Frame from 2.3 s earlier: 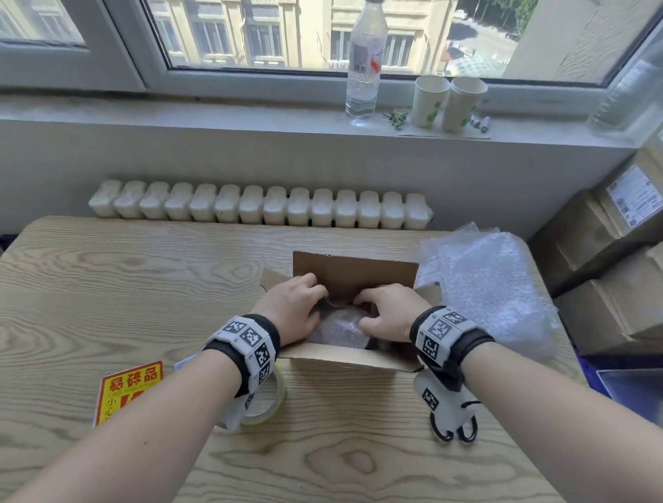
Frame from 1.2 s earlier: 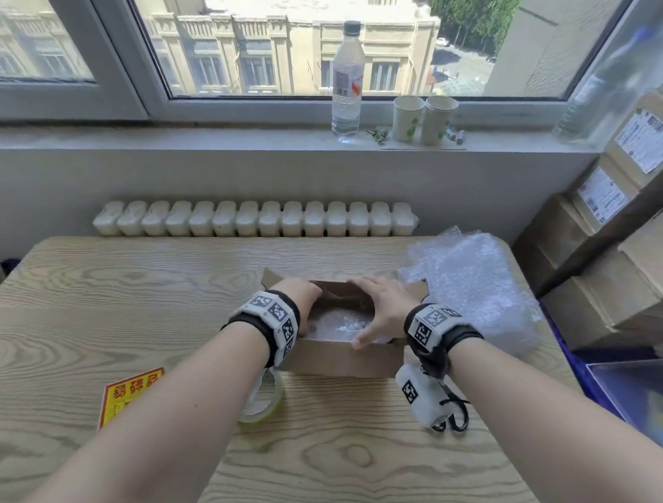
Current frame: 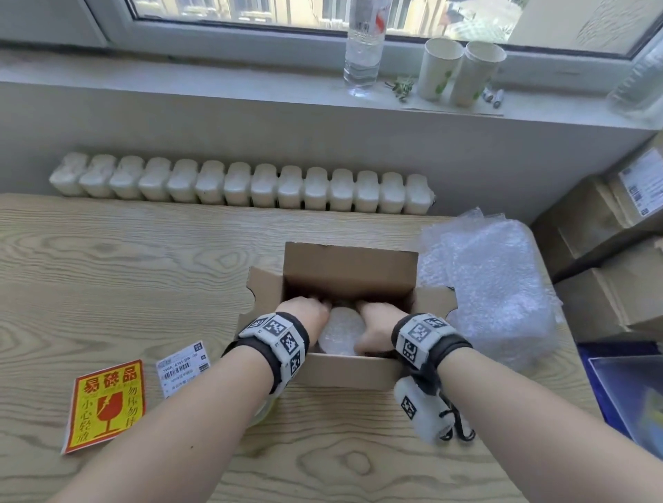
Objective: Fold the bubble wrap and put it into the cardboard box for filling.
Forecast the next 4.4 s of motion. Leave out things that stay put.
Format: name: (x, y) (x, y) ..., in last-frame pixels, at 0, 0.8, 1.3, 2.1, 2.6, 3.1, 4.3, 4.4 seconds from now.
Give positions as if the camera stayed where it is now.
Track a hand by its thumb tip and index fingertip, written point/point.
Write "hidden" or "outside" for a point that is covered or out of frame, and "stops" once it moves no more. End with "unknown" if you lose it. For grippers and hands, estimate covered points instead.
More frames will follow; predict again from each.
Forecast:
clear bubble wrap sheet: (497, 287) (497, 287) (497, 287) (497, 287) (497, 287) (517, 292) (440, 294) (430, 291)
left hand: (311, 335)/(321, 308) (329, 351)/(325, 313) (314, 335)/(321, 309) (470, 282)/(470, 248) (512, 280)/(508, 247) (504, 271)/(499, 223) (376, 226)/(388, 224) (357, 234)/(376, 227)
right hand: (357, 345)/(358, 322) (358, 355)/(353, 321) (358, 344)/(358, 317) (523, 270)/(518, 276) (562, 299)/(561, 277) (560, 288)/(553, 285) (534, 233)/(536, 238) (519, 240)/(529, 237)

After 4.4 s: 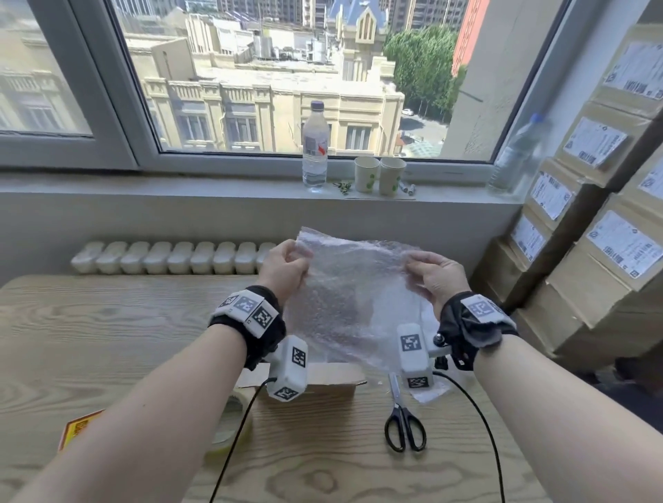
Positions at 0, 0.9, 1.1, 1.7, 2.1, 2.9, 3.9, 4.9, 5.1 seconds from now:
clear bubble wrap sheet: (352, 299) (297, 325) (294, 326) (306, 348) (307, 360) (307, 349) (308, 360) (307, 351) (307, 351)
left hand: (302, 264)/(311, 257) (257, 281)/(254, 288) (269, 279)/(271, 276) (283, 358)/(288, 334) (281, 361)/(293, 339) (296, 353)/(297, 330) (292, 355)/(295, 347) (272, 346)/(275, 344) (290, 348)/(289, 333)
right hand: (404, 262)/(405, 257) (317, 340)/(309, 326) (319, 347)/(309, 319) (333, 360)/(330, 344) (329, 360)/(325, 348) (317, 356)/(319, 338) (318, 366)/(317, 351) (340, 351)/(343, 352) (326, 342)/(332, 335)

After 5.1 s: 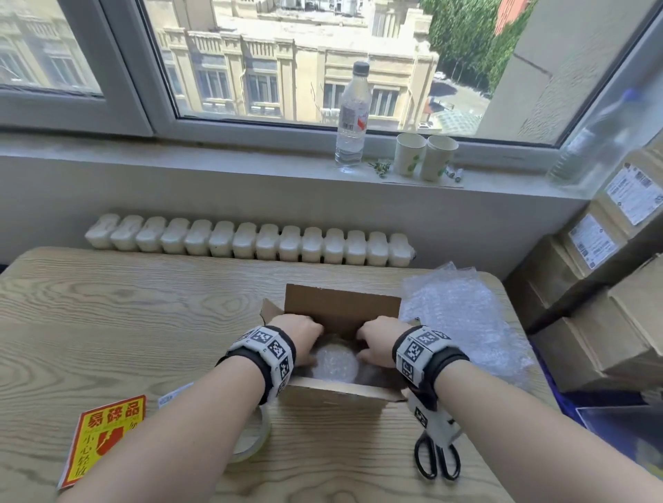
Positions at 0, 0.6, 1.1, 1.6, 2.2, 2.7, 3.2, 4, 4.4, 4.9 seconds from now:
clear bubble wrap sheet: (336, 363) (361, 359) (361, 359) (361, 359) hidden hidden hidden hidden hidden hidden
clear bubble wrap sheet: (466, 322) (466, 322) (466, 322) (466, 322) (493, 333) (516, 329) (473, 324) (334, 337) (334, 351) (336, 351)
left hand: (316, 357)/(315, 338) (402, 298)/(400, 276) (472, 315)/(468, 286) (469, 320)/(458, 297) (504, 281)/(469, 252) (500, 252)/(491, 258) (415, 242)/(403, 237) (294, 285)/(272, 264) (320, 367)/(324, 321) (307, 360)/(319, 329)
right hand: (357, 354)/(362, 344) (457, 299)/(440, 301) (523, 336)/(510, 320) (497, 343)/(507, 338) (524, 333)/(521, 332) (550, 307)/(553, 311) (541, 311)/(540, 270) (381, 349)/(358, 324) (366, 370)/(350, 342) (361, 366)/(359, 333)

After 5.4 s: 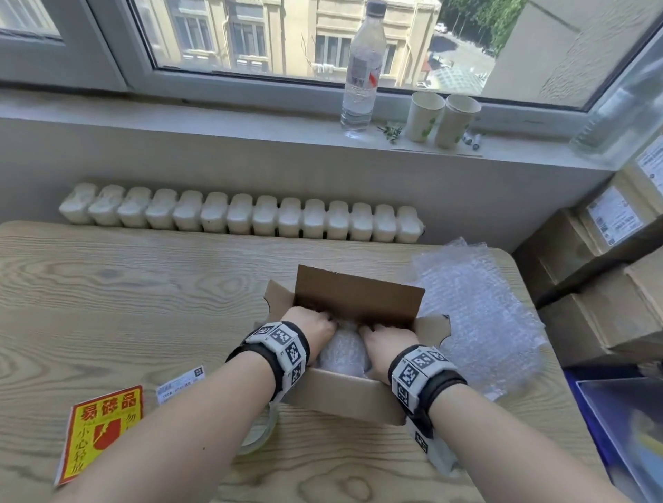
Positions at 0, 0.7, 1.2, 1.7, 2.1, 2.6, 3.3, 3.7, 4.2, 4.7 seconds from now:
clear bubble wrap sheet: (344, 352) (345, 354) (343, 355) (349, 354) (346, 359) (345, 359) (343, 353) (358, 353) stops
left hand: (312, 346)/(326, 325) (333, 335)/(330, 324) (325, 354)/(330, 334) (326, 363)/(312, 346) (320, 362)/(319, 342) (314, 351)/(318, 342) (299, 344)/(296, 345) (371, 296)/(367, 293) (494, 282)/(484, 257) (488, 291)/(464, 272)
right hand: (364, 363)/(363, 334) (357, 346)/(353, 333) (339, 374)/(341, 324) (372, 366)/(369, 344) (380, 362)/(370, 345) (374, 361)/(364, 338) (389, 350)/(387, 350) (438, 295)/(421, 294) (559, 315)/(542, 312) (545, 316)/(532, 317)

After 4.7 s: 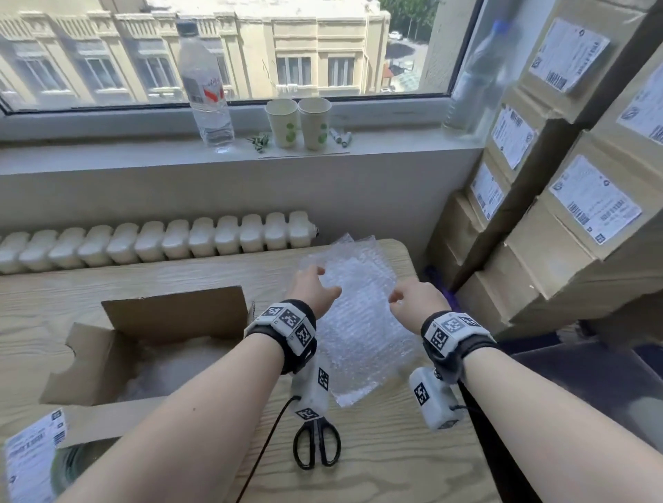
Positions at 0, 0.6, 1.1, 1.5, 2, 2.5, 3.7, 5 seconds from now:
clear bubble wrap sheet: (360, 316) (350, 317) (359, 309) (350, 290) (266, 284) (154, 339) (174, 357) (181, 372)
left hand: (338, 285)/(322, 269) (324, 313)/(304, 291) (330, 268)/(331, 278) (292, 231)/(301, 248) (174, 235)/(190, 251) (86, 295)/(84, 306) (126, 381)/(153, 341) (157, 381)/(179, 350)
right hand: (397, 300)/(390, 304) (379, 315)/(383, 306) (395, 288)/(389, 291) (396, 283)/(410, 299) (353, 266)/(373, 246) (240, 302)/(228, 295) (206, 379)/(209, 340) (201, 362)/(186, 345)

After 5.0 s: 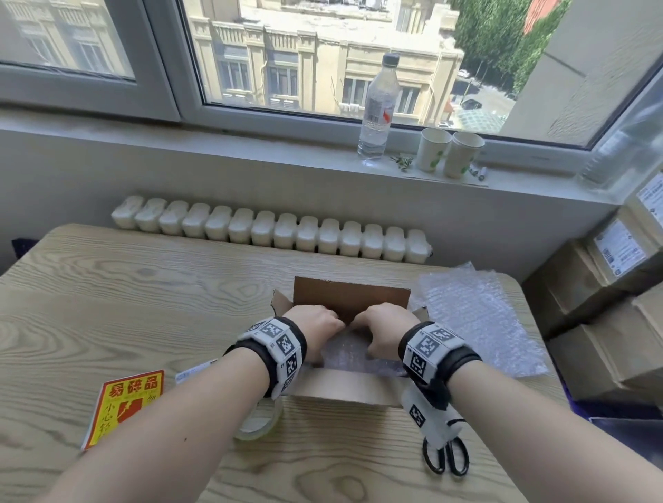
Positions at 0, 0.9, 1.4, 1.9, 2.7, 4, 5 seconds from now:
left hand: (325, 356)/(339, 333) (317, 357)/(329, 340) (314, 355)/(309, 341) (315, 346)/(321, 330) (299, 340)/(301, 339) (326, 322)/(326, 318) (499, 307)/(491, 278)
right hand: (369, 348)/(348, 330) (356, 362)/(347, 328) (385, 359)/(383, 355) (374, 342)/(363, 333) (398, 349)/(394, 350) (387, 329)/(383, 333) (552, 325)/(536, 317)

